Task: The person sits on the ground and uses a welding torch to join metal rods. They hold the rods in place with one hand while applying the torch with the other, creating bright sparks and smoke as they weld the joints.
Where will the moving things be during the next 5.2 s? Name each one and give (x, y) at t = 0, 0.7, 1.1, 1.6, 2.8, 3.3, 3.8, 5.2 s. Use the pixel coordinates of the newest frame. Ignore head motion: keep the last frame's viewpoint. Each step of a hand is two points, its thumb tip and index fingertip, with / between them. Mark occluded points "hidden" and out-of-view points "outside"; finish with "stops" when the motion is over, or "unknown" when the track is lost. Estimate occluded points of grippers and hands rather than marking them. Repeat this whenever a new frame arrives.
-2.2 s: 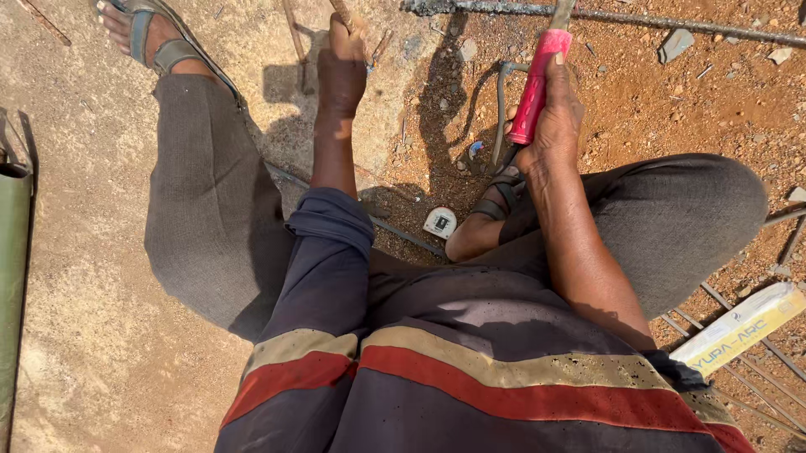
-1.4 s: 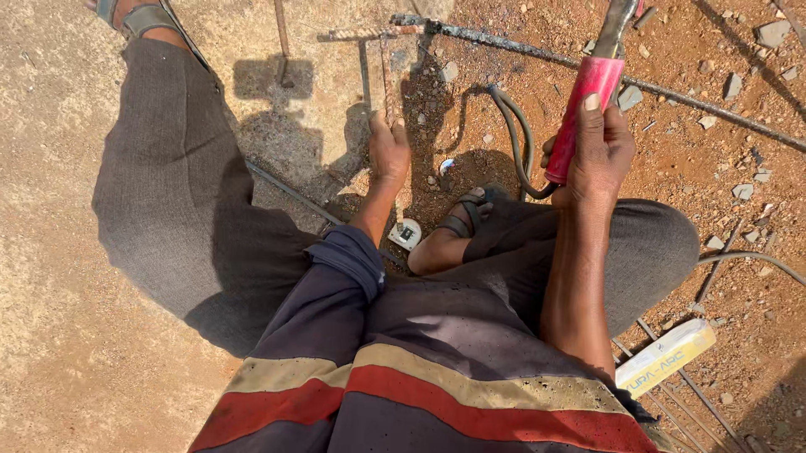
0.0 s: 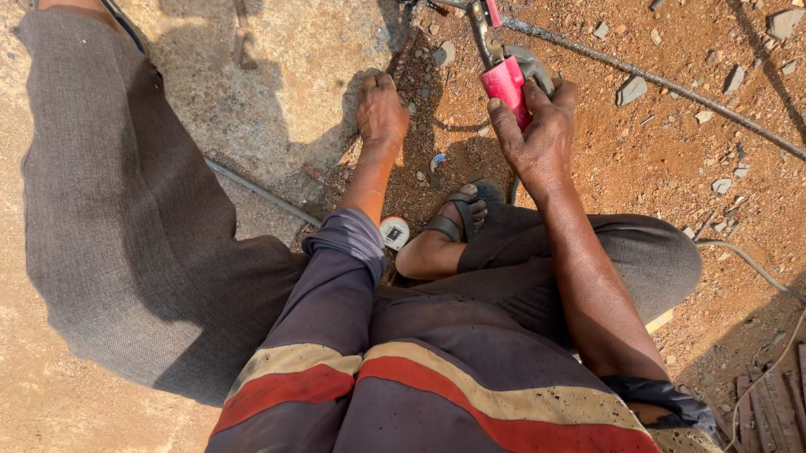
pink-handled welding electrode holder: (502, 82) (499, 79) (492, 82) (497, 79) (500, 61) (498, 66) (519, 65) (492, 66)
T-shaped rebar piece: (394, 73) (396, 73) (393, 75) (399, 72) (400, 74) (402, 73) (401, 77) (396, 117)
left hand: (393, 102)/(380, 71) (386, 95)/(382, 71) (378, 99)/(378, 67) (393, 92)/(388, 76) (399, 83)/(391, 70) (401, 80)/(393, 66) (404, 82)/(391, 71) (380, 14)/outside
right hand: (494, 105)/(525, 81) (494, 100)/(517, 84) (483, 104)/(510, 87) (487, 94)/(509, 85) (485, 86)/(500, 72) (481, 93)/(504, 85) (506, 87)/(507, 95) (473, 98)/(516, 68)

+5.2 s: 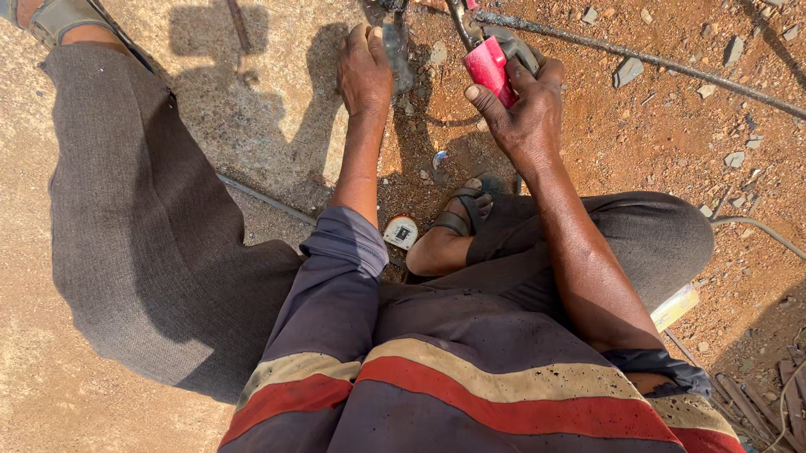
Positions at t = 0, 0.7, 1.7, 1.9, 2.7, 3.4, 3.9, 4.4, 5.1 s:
pink-handled welding electrode holder: (486, 63) (489, 59) (487, 54) (490, 52) (490, 48) (485, 42) stops
left hand: (375, 26)/(364, 14) (411, 27)/outside (410, 30)/outside (411, 31)/outside (406, 31)/outside (400, 30)/outside (393, 30)/outside stops
right hand: (470, 96)/(510, 63) (476, 81)/(508, 61) (480, 75)/(507, 59) (482, 73)/(509, 57) (482, 69)/(511, 54) (477, 65)/(509, 50) (462, 75)/(505, 44) (464, 71)/(507, 41) (470, 68)/(509, 47)

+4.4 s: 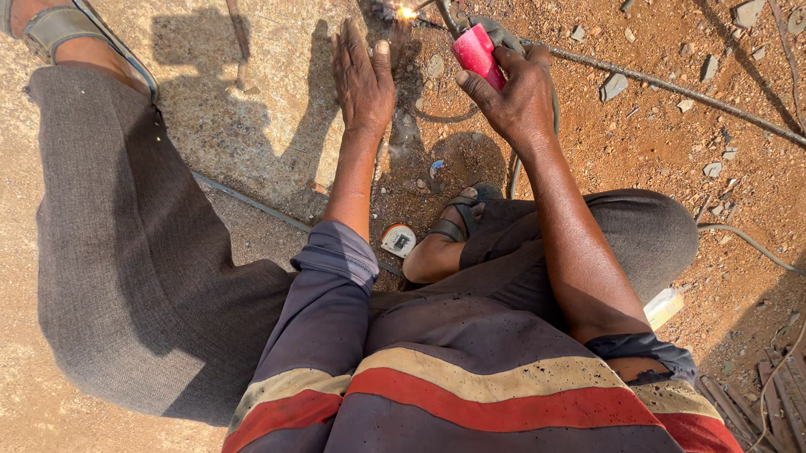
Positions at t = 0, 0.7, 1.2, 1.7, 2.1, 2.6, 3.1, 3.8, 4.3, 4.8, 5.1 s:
left hand: (386, 42)/(350, 7) (385, 40)/(348, 6) (381, 39)/(343, 9) (380, 39)/(345, 8) (379, 41)/(342, 11) (380, 37)/(342, 11) (380, 38)/(342, 8) (377, 38)/(340, 9) (343, 35)/(373, 28) (325, 32)/(356, 31) (309, 31)/(327, 31)

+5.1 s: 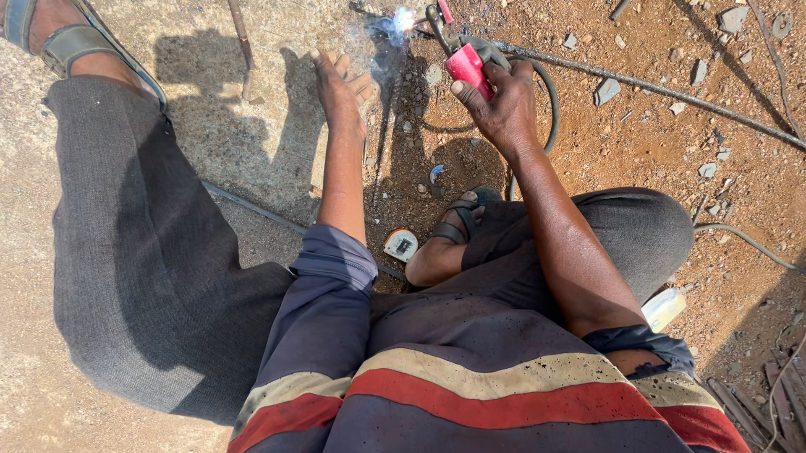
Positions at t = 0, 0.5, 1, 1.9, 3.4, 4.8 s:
pink-handled welding electrode holder: (465, 67) (489, 59) (473, 61) (472, 61) stops
left hand: (310, 44)/(327, 44) (330, 43)/(335, 40) (333, 43)/(342, 41) (331, 42)/(339, 40) (325, 47)/(335, 42) (413, 113)/(388, 96)
right hand: (451, 92)/(484, 68) (473, 85)/(506, 71) (460, 88)/(491, 72) (461, 89)/(489, 73) (455, 84)/(483, 67) (455, 87)/(484, 68)

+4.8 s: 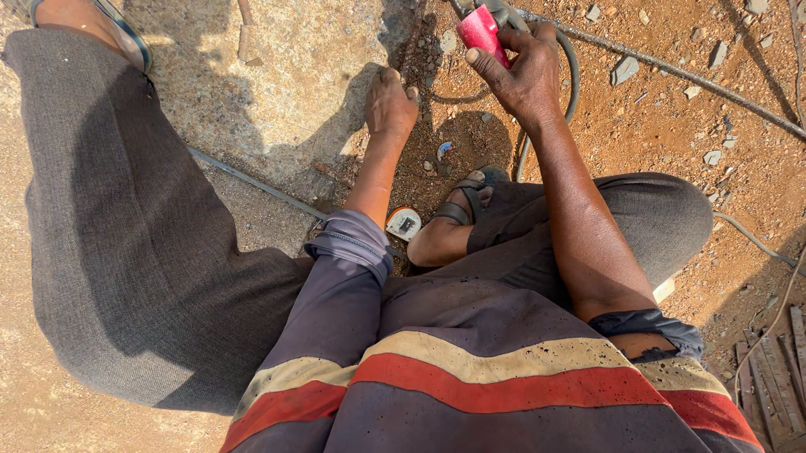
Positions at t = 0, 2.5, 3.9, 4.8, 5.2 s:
pink-handled welding electrode holder: (479, 30) (516, 74) (485, 46) (478, 48) (479, 49)
T-shaped rebar piece: (403, 70) (403, 108) (404, 83) (391, 95) (391, 95)
left hand: (416, 83)/(390, 63) (397, 87)/(375, 70) (406, 105)/(395, 101) (370, 57)/(359, 47) (367, 55)/(347, 44)
right hand: (464, 58)/(495, 38) (526, 40)/(515, 52) (481, 62)/(497, 46) (472, 64)/(493, 44) (473, 63)/(494, 45)

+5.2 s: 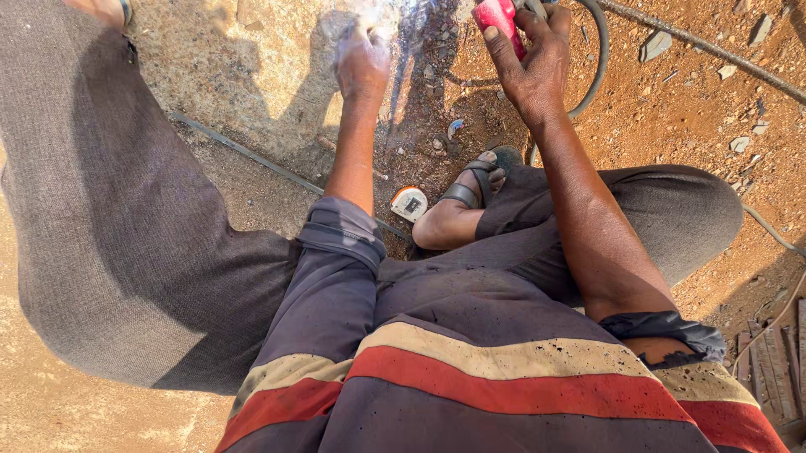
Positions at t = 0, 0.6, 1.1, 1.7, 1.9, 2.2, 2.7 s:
left hand: (375, 21)/(354, 8) (350, 11)/(345, 7) (350, 13)/(345, 8) (343, 11)/(335, 3) stops

